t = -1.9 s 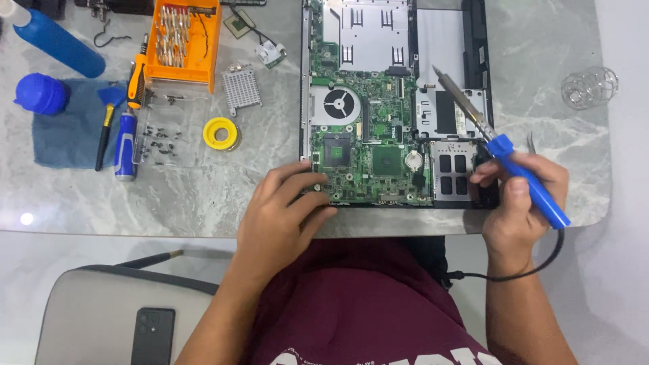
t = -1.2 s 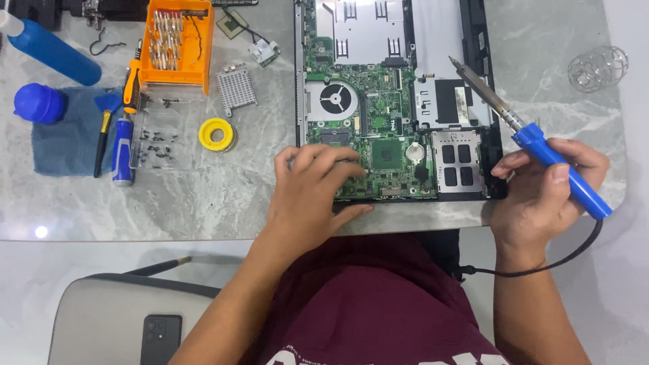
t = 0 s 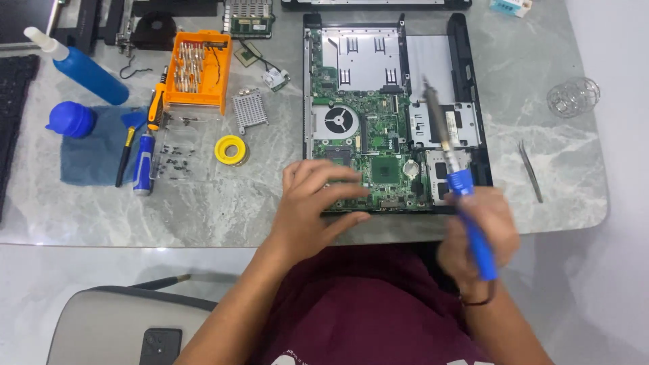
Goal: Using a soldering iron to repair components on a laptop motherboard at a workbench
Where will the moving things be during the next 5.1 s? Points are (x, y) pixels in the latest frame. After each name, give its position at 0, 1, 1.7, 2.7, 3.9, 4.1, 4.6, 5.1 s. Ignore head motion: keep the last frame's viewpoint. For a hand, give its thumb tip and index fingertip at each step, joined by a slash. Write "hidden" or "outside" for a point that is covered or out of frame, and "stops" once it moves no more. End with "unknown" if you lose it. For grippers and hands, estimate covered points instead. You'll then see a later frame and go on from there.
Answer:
blue-handled soldering iron: (459, 180) (276, 177) (291, 160) (290, 157) (292, 156) (292, 156) (297, 153) (298, 152)
metal tweezers: (531, 172) hidden hidden hidden hidden hidden (370, 188) hidden
left hand: (371, 217)/(367, 190) (303, 219)/(308, 194) (309, 197)/(312, 176) (309, 191)/(312, 169) (310, 191)/(313, 170) stops
right hand: (449, 216)/(460, 202) (487, 175)/(514, 155) (447, 172)/(453, 167) (384, 189)/(378, 187) stops

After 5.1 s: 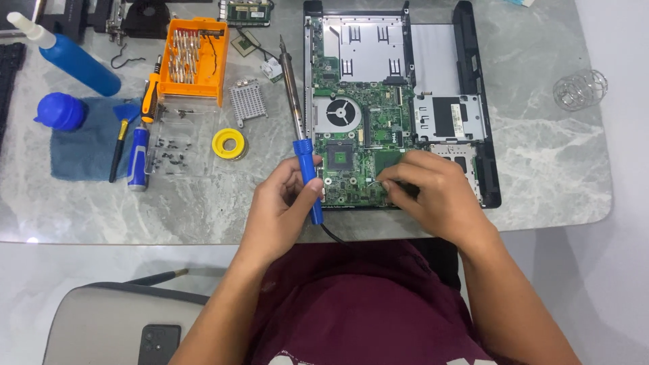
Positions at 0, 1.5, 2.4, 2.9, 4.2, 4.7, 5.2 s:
blue-handled soldering iron: (302, 146) (301, 149) (296, 109) (330, 118) (325, 121) (291, 106) (301, 123)
metal tweezers: hidden (453, 142) (427, 93) (415, 70) (413, 78) (425, 69) hidden
left hand: (319, 183)/(319, 161) (303, 183)/(313, 169) (290, 137)/(288, 119) (316, 143)/(317, 126) (311, 147)/(312, 129) (286, 136)/(278, 118) (290, 149)/(291, 136)
right hand: (388, 182)/(381, 182) (467, 151)/(466, 144) (434, 51)/(429, 43) (420, 67)/(421, 63) (421, 78)/(418, 74) (426, 70)/(428, 67) (394, 73)/(388, 71)

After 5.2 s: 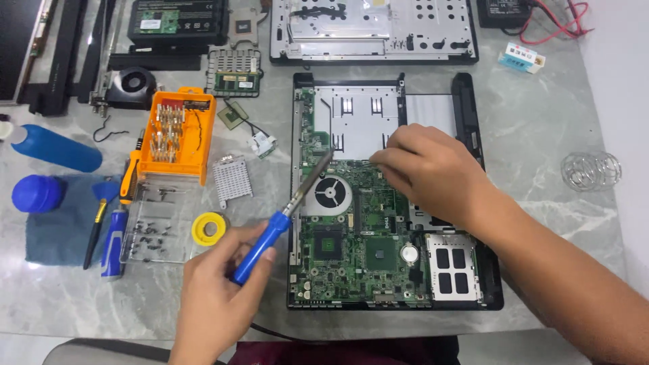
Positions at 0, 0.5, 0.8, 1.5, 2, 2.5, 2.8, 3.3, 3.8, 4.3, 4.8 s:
blue-handled soldering iron: (281, 220) (279, 231) (281, 233) (280, 233) (276, 229) (270, 226) (254, 225) (258, 228) (256, 245) (368, 287) (489, 237)
metal tweezers: hidden hidden hidden hidden hidden (459, 158) (529, 228) (518, 223) (531, 287) stops
left hand: (267, 253)/(270, 235) (266, 262)/(266, 242) (267, 266)/(268, 242) (268, 264)/(269, 242) (264, 262)/(265, 243) (262, 261)/(261, 239) (245, 257)/(253, 234) (248, 262)/(257, 238) (275, 294)/(261, 257) (371, 360)/(357, 332) (309, 225)/(302, 184)
right hand: (383, 163)/(377, 162) (369, 164)/(369, 163) (373, 162)/(372, 167) (369, 163)/(368, 163) (367, 165)/(364, 161) (453, 149)/(450, 139) (521, 199)/(520, 191) (502, 201)/(506, 193) (545, 227)/(551, 213) (370, 364)/outside (467, 294)/(492, 306)

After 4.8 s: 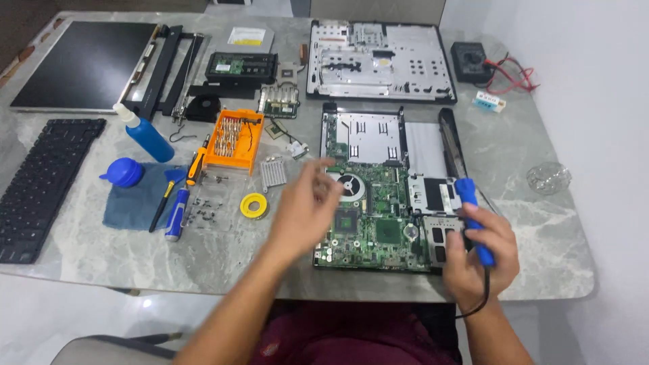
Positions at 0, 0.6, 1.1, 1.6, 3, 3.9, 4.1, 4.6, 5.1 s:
blue-handled soldering iron: (465, 187) (442, 182) (426, 194) (441, 212) (397, 241) (392, 239) stops
open laptop base with green motherboard: (393, 187) (395, 185) (399, 177) (396, 169) stops
left hand: (340, 187)/(334, 163) (326, 143)/(321, 124) (335, 125)/(324, 102) (329, 124)/(307, 88) (328, 149)/(312, 105) (329, 150)/(310, 107) (330, 149)/(311, 111) (329, 148)/(313, 106) (329, 147)/(315, 101)
right hand: (454, 232)/(472, 236) (446, 232)/(443, 226) (432, 251)/(430, 241) (434, 267)/(432, 259) (398, 281)/(391, 276) (392, 274)/(386, 271) (392, 276)/(384, 271) (389, 276)/(383, 271) (391, 282)/(381, 272)

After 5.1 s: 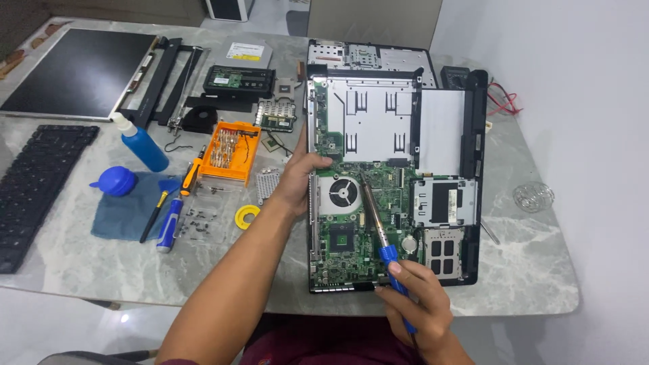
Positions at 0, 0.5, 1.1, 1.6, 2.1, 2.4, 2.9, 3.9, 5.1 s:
blue-handled soldering iron: (388, 252) (388, 252) (387, 253) (389, 253) (389, 253) (416, 259) (620, 232) (620, 203) (589, 263)
open laptop base with green motherboard: (394, 187) (395, 184) (397, 185) (397, 184) (397, 184) (396, 184) (388, 199) (382, 220) (400, 224)
left hand: (328, 161)/(315, 117) (328, 162)/(307, 122) (327, 162)/(309, 122) (328, 162)/(309, 122) (328, 162)/(310, 121) (331, 160)/(312, 121) (343, 162)/(344, 141) (342, 168)/(332, 165) (511, 198)/(509, 191)
right hand: (388, 297)/(378, 286) (389, 288)/(378, 287) (386, 292)/(378, 288) (386, 292)/(380, 289) (388, 296)/(379, 289) (406, 299)/(402, 296) outside (646, 194)/outside (591, 296)/(606, 310)

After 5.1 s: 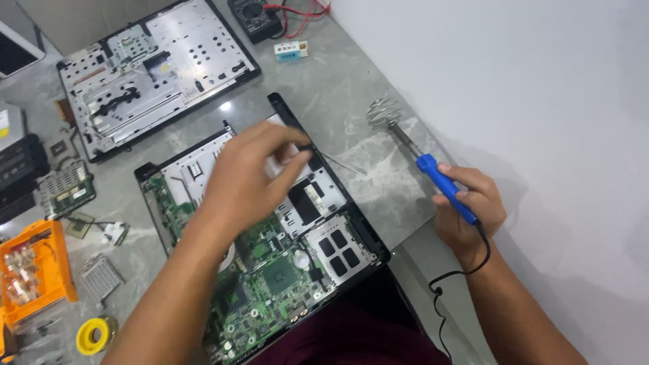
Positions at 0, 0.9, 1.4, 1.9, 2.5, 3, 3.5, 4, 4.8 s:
blue-handled soldering iron: (426, 163) (419, 147) (428, 141) (428, 137) (415, 137) (402, 134) (401, 134) (403, 135) (389, 141)
coiled wire soldering iron stand: (383, 114) (382, 109) (396, 108) (402, 106) (393, 107) (379, 105) (376, 106) (380, 102) (369, 102)
left hand: (308, 155)/(306, 146) (361, 119)/(364, 114) (374, 117)/(378, 113) (383, 114)/(386, 111) (375, 114)/(376, 116) (361, 114)/(362, 117) (359, 110)/(361, 112) (363, 113)/(367, 105) (353, 114)/(354, 112)
right hand: (439, 200)/(459, 202) (434, 183)/(454, 184) (436, 175)/(452, 178) (432, 172)/(441, 173) (422, 172)/(419, 171) (420, 170)/(409, 169) (419, 168)/(418, 161) (416, 168)/(417, 158) (407, 179)/(394, 168)

